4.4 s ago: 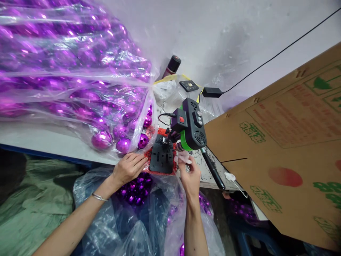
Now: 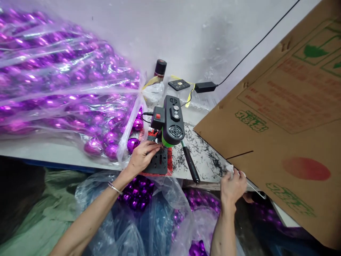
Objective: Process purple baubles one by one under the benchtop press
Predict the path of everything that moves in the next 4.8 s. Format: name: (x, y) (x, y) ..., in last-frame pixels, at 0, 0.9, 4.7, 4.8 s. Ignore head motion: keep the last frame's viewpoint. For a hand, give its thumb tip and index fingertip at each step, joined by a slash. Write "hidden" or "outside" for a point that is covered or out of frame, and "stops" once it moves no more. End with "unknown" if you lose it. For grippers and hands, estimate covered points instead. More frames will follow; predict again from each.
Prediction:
crumpled white tissue: (229, 169) (220, 167) stops
right hand: (229, 168)/(229, 165) (176, 164)/(176, 157) (165, 158)/(162, 152) (165, 158)/(162, 152)

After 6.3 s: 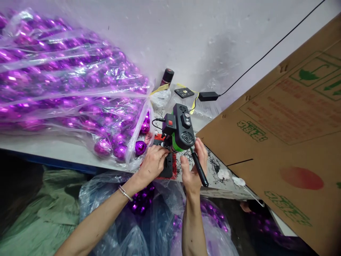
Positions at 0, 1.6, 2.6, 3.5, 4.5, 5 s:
left hand: (164, 152)/(169, 154) (158, 155)/(162, 157) (168, 152)/(168, 154) (163, 152)/(163, 150) (163, 153)/(164, 153) (162, 155)/(162, 157)

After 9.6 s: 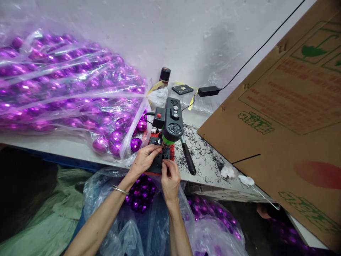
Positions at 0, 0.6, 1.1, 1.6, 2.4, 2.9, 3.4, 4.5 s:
shiny purple bauble: (136, 144) (136, 144) (136, 144) (136, 144) (137, 142) (137, 131) (139, 138) (140, 152)
left hand: (162, 148)/(163, 152) (160, 148)/(164, 150) (160, 153)/(165, 150) (153, 155)/(158, 153) (136, 147)/(138, 137) (141, 136)/(140, 126) (136, 138)/(141, 135) (137, 149)/(141, 148)
right hand: (165, 164)/(161, 162) (162, 165)/(158, 161) (166, 166)/(161, 163) (163, 156)/(162, 151) (180, 165)/(177, 160) (166, 106)/(170, 98) (151, 121)/(155, 114) (150, 119)/(156, 114)

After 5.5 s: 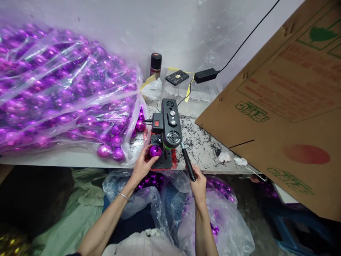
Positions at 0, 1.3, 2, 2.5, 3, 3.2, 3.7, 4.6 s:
shiny purple bauble: (156, 151) (163, 153) (163, 153) (165, 150) hidden hidden hidden hidden
shiny purple bauble: (140, 126) (140, 126) (140, 126) (140, 126) (140, 126) (141, 127) (143, 131) (154, 150)
black press lever handle: (189, 164) (182, 171) (181, 170) (189, 165) (185, 169) (184, 169) (185, 168) (189, 166)
left hand: (158, 156)/(152, 146) (166, 157)/(161, 146) (166, 156)/(161, 146) (166, 156)/(161, 145) (140, 133)/(144, 126) (141, 120)/(140, 121) (144, 135)/(145, 130) (157, 153)/(152, 144)
right hand: (187, 167)/(183, 168) (181, 167)/(173, 171) (181, 167)/(172, 169) (185, 158)/(177, 168) (183, 159)/(176, 171) (183, 160)/(176, 171) (183, 160)/(175, 170) (185, 156)/(177, 167)

